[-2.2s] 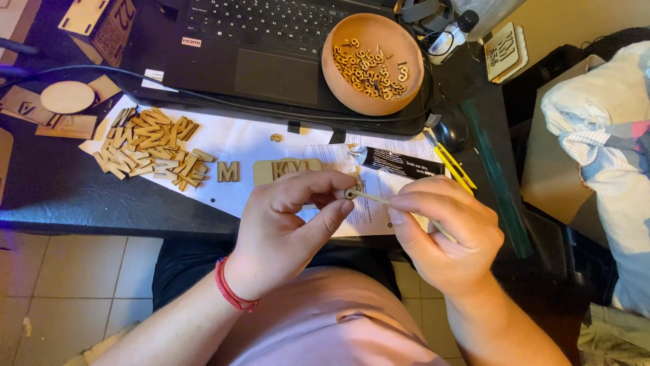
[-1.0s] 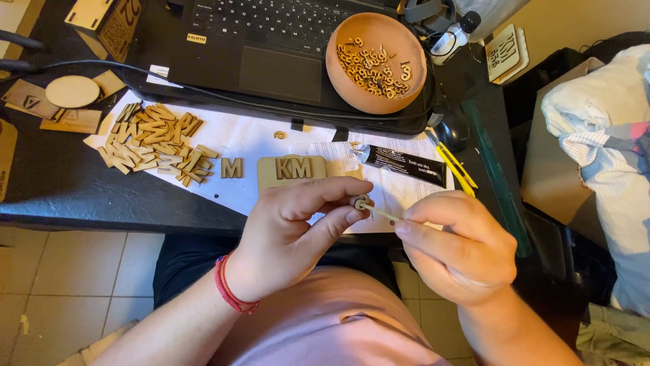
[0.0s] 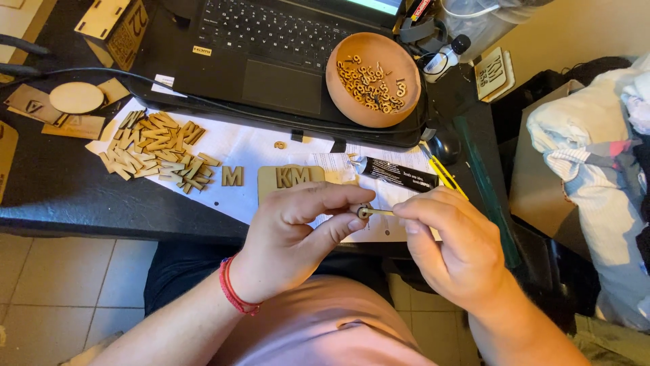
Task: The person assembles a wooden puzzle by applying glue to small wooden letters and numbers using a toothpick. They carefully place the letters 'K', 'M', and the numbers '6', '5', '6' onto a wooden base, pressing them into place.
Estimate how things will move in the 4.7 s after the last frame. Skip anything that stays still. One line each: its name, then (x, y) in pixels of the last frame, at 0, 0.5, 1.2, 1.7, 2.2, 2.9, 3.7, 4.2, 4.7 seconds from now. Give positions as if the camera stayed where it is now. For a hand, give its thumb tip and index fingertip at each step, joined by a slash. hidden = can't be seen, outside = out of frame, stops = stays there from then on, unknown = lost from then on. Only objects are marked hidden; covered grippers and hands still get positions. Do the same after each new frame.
thin wooden glue stick: (391, 212) (393, 216) (352, 154) (350, 158) (397, 169) (399, 194) (400, 201) (400, 202) (393, 206)
small wooden number 6: (364, 211) (366, 218) (282, 181) (288, 178) (331, 186) (368, 195) (373, 201) (374, 204) (367, 207)
left hand: (358, 222)/(369, 196) (359, 228)/(372, 205) (276, 180)/(283, 161) (283, 182)/(290, 163) (331, 194)/(335, 173) (369, 204)/(372, 178) (370, 210)/(375, 185) (368, 212)/(375, 190) (361, 212)/(375, 188)
right hand: (410, 222)/(401, 210) (413, 223)/(403, 215) (355, 145)/(360, 153) (357, 152)/(354, 156) (407, 168)/(396, 166) (422, 195)/(408, 195) (421, 199)/(405, 206) (422, 202)/(405, 208) (416, 214)/(402, 207)

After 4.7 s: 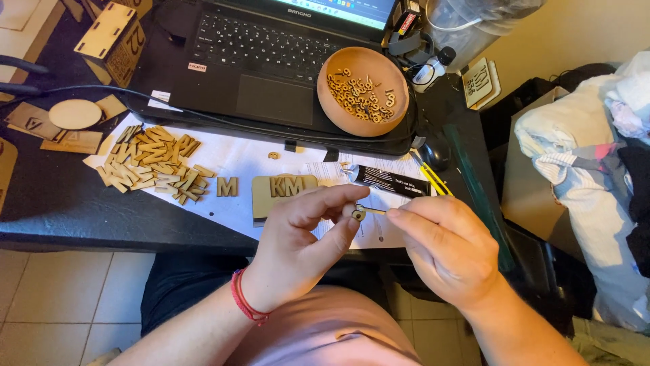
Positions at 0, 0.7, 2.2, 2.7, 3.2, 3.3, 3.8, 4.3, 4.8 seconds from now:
thin wooden glue stick: (384, 212) (397, 217) (357, 207) (349, 215) (358, 208) (358, 209) (362, 211) stops
small wooden number 6: (359, 213) (360, 219) (229, 188) (230, 196) (262, 202) hidden hidden hidden hidden
left hand: (354, 219)/(366, 196) (356, 224)/(365, 193) (236, 202)/(228, 167) (233, 211)/(233, 174) (253, 207)/(267, 193) (254, 208)/(266, 195) (262, 217)/(276, 198) (259, 212)/(283, 199) (272, 205)/(278, 200)
right hand: (406, 219)/(392, 213) (418, 225)/(410, 218) (372, 210)/(364, 209) (361, 216)/(359, 211) (370, 211)/(366, 208) (369, 212)/(367, 208) (375, 214)/(371, 212) stops

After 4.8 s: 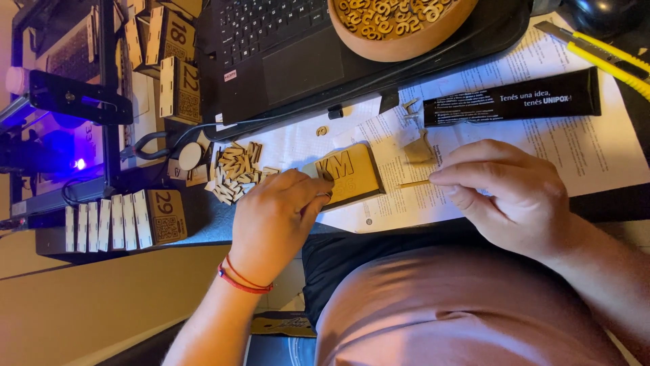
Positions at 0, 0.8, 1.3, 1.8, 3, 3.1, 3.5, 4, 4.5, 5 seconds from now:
thin wooden glue stick: (422, 183) (420, 184) (421, 184) (420, 183) (358, 227) (356, 226) (361, 228) (370, 231) (364, 230) (357, 224)
small wooden number 6: hidden (327, 193) (331, 194) (332, 192) (313, 179) (312, 179) (315, 180) (312, 178) (319, 182) (321, 183)
left hand: (322, 195)/(327, 188) (308, 194)/(327, 186) (319, 197)/(333, 186) (322, 194)/(331, 186) (303, 202)/(315, 185) (304, 199)/(313, 184) (311, 197)/(312, 184) (297, 198)/(303, 189) (313, 199)/(321, 187) (317, 196)/(321, 187)
right hand: (445, 182)/(436, 179) (441, 182)/(435, 178) (440, 183)/(434, 179) (441, 182)/(433, 177) (372, 219)/(333, 188) (374, 220)/(333, 188) (379, 227)/(338, 193) (390, 236)/(345, 197) (368, 241)/(341, 194) (347, 256)/(341, 190)

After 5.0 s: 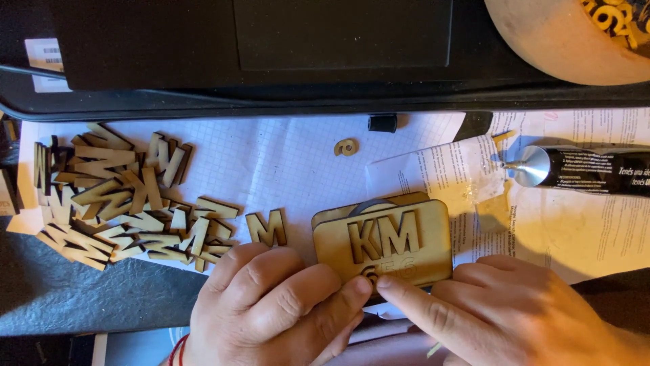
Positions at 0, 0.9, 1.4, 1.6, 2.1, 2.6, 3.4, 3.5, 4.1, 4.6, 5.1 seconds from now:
thin wooden glue stick: (435, 349) (449, 351) (526, 311) (561, 274) outside (635, 263) outside outside (633, 227) (552, 190) outside
small wooden number 5: hidden hidden hidden hidden hidden hidden hidden outside (346, 316) (271, 346) hidden
left hand: (358, 296)/(367, 280) (375, 325)/(375, 283) (380, 362)/(379, 296) (326, 293)/(345, 275) (350, 147)/(358, 151) (545, 78)/(535, 97) outside outside (332, 316)/(365, 288) (283, 341)/(298, 309) (334, 354)/(376, 329)
right hand: outside/(383, 268) (454, 319)/(389, 277) (549, 300)/(526, 281) (575, 283)/(565, 275) outside/(634, 290) (614, 273)/(619, 262) outside/(633, 279) outside (620, 227)/(620, 229) (537, 197)/(547, 201) outside

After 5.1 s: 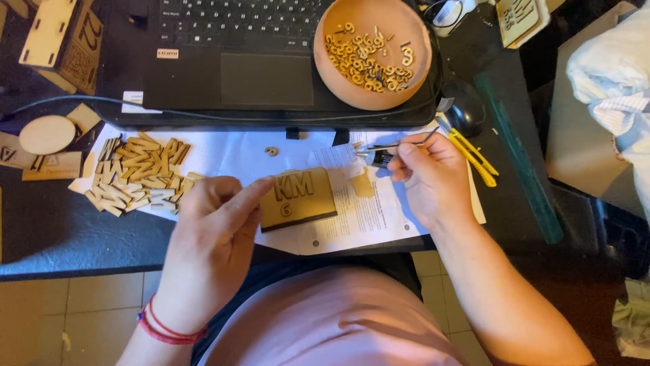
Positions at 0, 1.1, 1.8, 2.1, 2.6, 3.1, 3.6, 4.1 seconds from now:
thin wooden glue stick: (400, 145) (492, 214) (455, 230) (454, 233) (450, 230) (444, 231) (446, 237) (452, 242)
small wooden number 5: hidden (367, 193) (374, 212) (374, 213) (376, 214) (374, 215) (377, 217) (383, 219)
left hand: (252, 208)/(267, 182) (366, 211)/(364, 178) (373, 230)/(372, 194) (371, 230)/(370, 195) (371, 231)/(369, 178) (369, 228)/(363, 172) (375, 233)/(378, 194) (381, 235)/(382, 203)
right hand: (402, 148)/(405, 146) (481, 224)/(489, 211) (446, 239)/(460, 231) (446, 240)/(456, 232) (441, 237)/(451, 230) (436, 238)/(446, 231) (439, 244)/(450, 237) (444, 249)/(456, 242)

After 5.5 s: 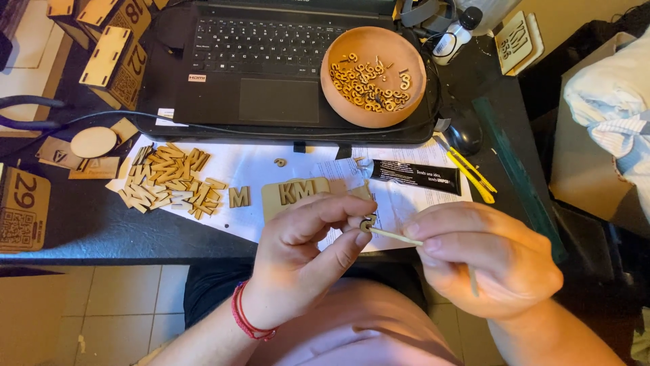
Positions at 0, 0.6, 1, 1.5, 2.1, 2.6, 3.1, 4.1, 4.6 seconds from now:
thin wooden glue stick: (425, 244) (420, 245) (425, 249) (424, 240) (425, 252) (433, 207) (402, 202) (375, 218) (306, 214)
small wooden number 5: (367, 224) (371, 227) (366, 229) (364, 233) (353, 234) (287, 203) hidden hidden hidden
left hand: (365, 235)/(369, 210) (367, 240)/(374, 215) (364, 238)/(370, 215) (361, 245)/(365, 203) (354, 247)/(354, 207) (287, 213)/(279, 202) (285, 218)/(297, 210) (290, 212)/(307, 202) (283, 211)/(297, 195)
right hand: (419, 250)/(426, 246) (416, 252)/(422, 245) (419, 255)/(427, 249) (423, 246)/(429, 239) (421, 256)/(430, 251) (427, 210)/(434, 210) (399, 206)/(400, 201) (388, 232)/(384, 227) (318, 224)/(315, 222)

